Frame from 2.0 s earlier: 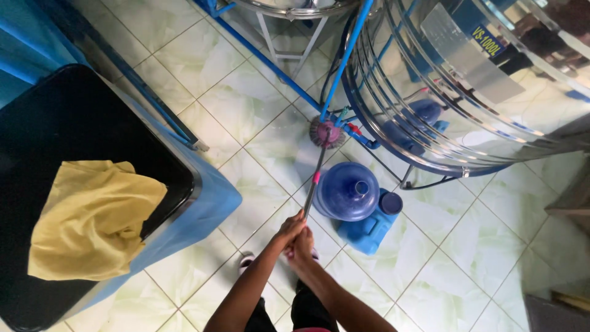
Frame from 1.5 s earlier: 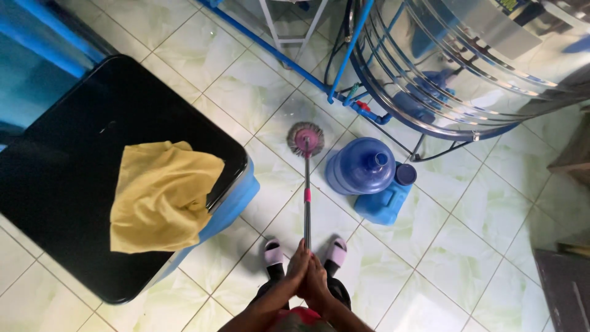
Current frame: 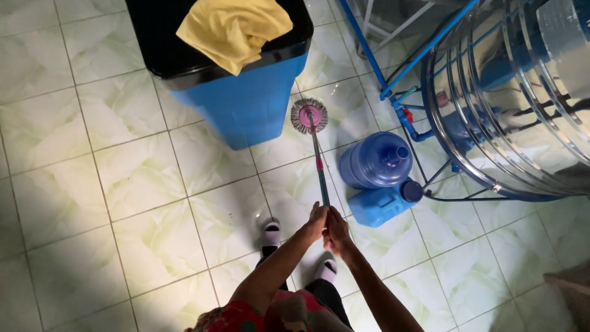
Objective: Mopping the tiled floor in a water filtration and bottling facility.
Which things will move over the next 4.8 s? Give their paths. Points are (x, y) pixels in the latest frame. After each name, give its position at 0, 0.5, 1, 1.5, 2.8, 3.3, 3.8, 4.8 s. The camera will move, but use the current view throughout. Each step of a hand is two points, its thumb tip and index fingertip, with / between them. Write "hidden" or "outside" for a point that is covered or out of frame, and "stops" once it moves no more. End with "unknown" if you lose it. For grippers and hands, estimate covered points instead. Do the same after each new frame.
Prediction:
pink spin mop: (319, 162) (294, 161) (243, 130) (225, 146) (168, 136) (150, 168) (65, 181) (34, 225)
left hand: (328, 206)/(333, 210) (338, 199)/(347, 203) (282, 157)/(295, 161) (272, 180)/(282, 188) (216, 161)/(226, 161) (206, 170)/(217, 167) (124, 173)/(125, 178) (99, 217)/(109, 216)
right hand: (332, 212)/(327, 208) (348, 201)/(338, 198) (293, 158)/(282, 150) (264, 167)/(258, 161) (208, 160)/(204, 157) (206, 165)/(200, 168) (122, 168)/(115, 170) (82, 216)/(83, 215)

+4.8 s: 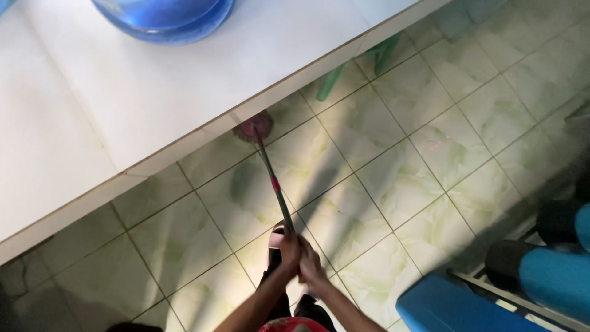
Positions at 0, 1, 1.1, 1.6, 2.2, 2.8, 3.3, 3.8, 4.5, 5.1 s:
pink spin mop: (275, 184) (339, 178) (346, 160) (352, 168) (351, 168) (349, 189) (364, 172) (383, 141) (429, 79) (399, 94)
left hand: (293, 229)/(292, 228) (343, 236)/(335, 223) (346, 214)/(339, 202) (327, 215)/(329, 205) (330, 206)/(333, 196) (326, 227)/(329, 218) (344, 212)/(342, 209) (363, 180)/(362, 173) (408, 117)/(406, 117) (390, 143)/(383, 139)
right hand: (300, 243)/(298, 234) (343, 250)/(345, 242) (348, 226)/(348, 218) (330, 221)/(333, 216) (330, 215)/(330, 208) (324, 239)/(326, 231) (345, 219)/(348, 210) (370, 181)/(370, 174) (421, 109)/(418, 102) (407, 136)/(402, 132)

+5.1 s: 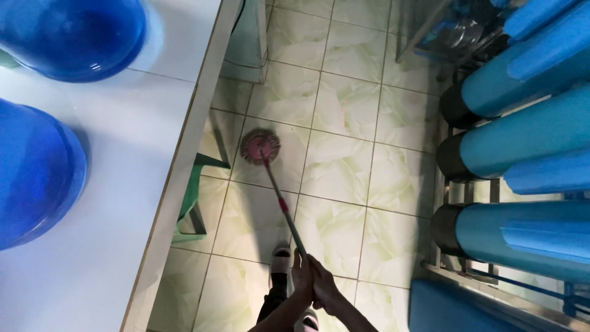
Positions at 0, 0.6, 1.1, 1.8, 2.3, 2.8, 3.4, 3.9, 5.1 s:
pink spin mop: (282, 204) (274, 151) (297, 174) (316, 205) (348, 300) outside (401, 263) (422, 203) (375, 261)
left hand: (305, 253)/(298, 245) (290, 192)/(287, 187) (298, 217)/(296, 213) (320, 259)/(316, 248) outside outside (389, 301)/(390, 296) (414, 232)/(413, 239) (393, 303)/(388, 294)
right hand: (314, 262)/(308, 252) (296, 199)/(290, 196) (303, 228)/(300, 221) (321, 263)/(314, 259) outside outside (397, 318)/(395, 306) (418, 240)/(414, 238) (390, 303)/(384, 298)

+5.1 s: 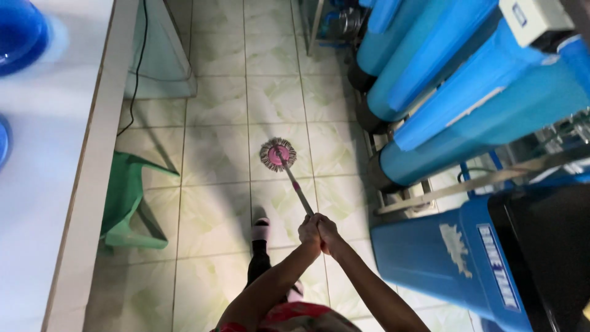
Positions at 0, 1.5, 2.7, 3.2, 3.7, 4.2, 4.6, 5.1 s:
pink spin mop: (296, 186) (271, 32) (262, 48) (251, 25) (242, 13) (252, 57) (245, 32) (245, 31)
left hand: (317, 214)/(315, 212) (282, 45)/(285, 47) (276, 75)/(276, 79) (262, 35)/(263, 39) (254, 30)/(258, 32) (272, 76)/(273, 80) (265, 47)/(267, 51) (265, 49)/(271, 53)
right hand: (317, 217)/(312, 216) (285, 64)/(282, 64) (277, 75)/(275, 75) (268, 54)/(266, 56) (256, 33)/(254, 37) (278, 88)/(276, 88) (269, 61)/(267, 62) (269, 54)/(264, 58)

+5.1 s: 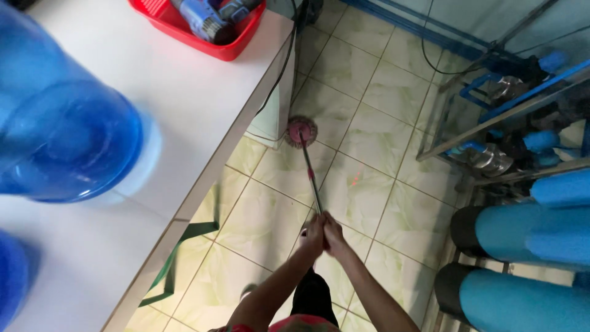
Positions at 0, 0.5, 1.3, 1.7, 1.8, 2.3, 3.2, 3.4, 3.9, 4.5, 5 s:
pink spin mop: (311, 173) (297, 238) (266, 182) (269, 194) (261, 182) (229, 147) (243, 214) (213, 197) (248, 227) (218, 211) (231, 218)
left hand: (321, 216)/(327, 216) (334, 294)/(346, 303) (302, 213)/(304, 214) (311, 225)/(317, 225) (299, 215)/(306, 214) (267, 170)/(269, 174) (291, 238)/(286, 236) (257, 216)/(253, 215) (299, 250)/(291, 245) (261, 239)/(252, 238) (271, 254)/(263, 249)
right hand: (325, 215)/(318, 213) (335, 299)/(329, 286) (302, 220)/(297, 215) (316, 225)/(310, 220) (303, 214)/(298, 209) (264, 173)/(260, 170) (294, 243)/(288, 237) (256, 221)/(252, 219) (302, 254)/(295, 247) (261, 245)/(259, 238) (270, 258)/(268, 252)

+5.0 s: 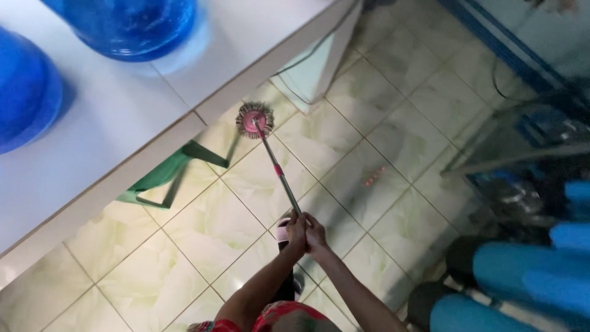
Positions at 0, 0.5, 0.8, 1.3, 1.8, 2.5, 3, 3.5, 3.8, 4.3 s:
pink spin mop: (278, 171) (308, 219) (315, 191) (313, 263) (367, 219) (355, 275) (362, 297) (409, 278) (435, 278) (478, 267)
left hand: (303, 216)/(296, 210) (314, 272)/(312, 262) (311, 255)/(310, 253) (292, 312)/(293, 302) (350, 254)/(353, 253) (324, 320)/(324, 308) outside (380, 314)/(377, 305) (405, 310)/(400, 299) (453, 298)/(444, 289)
right hand: (301, 220)/(300, 214) (311, 274)/(309, 267) (312, 242)/(312, 235) (287, 316)/(286, 307) (343, 256)/(345, 249) (322, 319)/(320, 309) (320, 331)/(322, 322) (374, 311)/(374, 303) (404, 306)/(398, 301) (440, 299)/(436, 293)

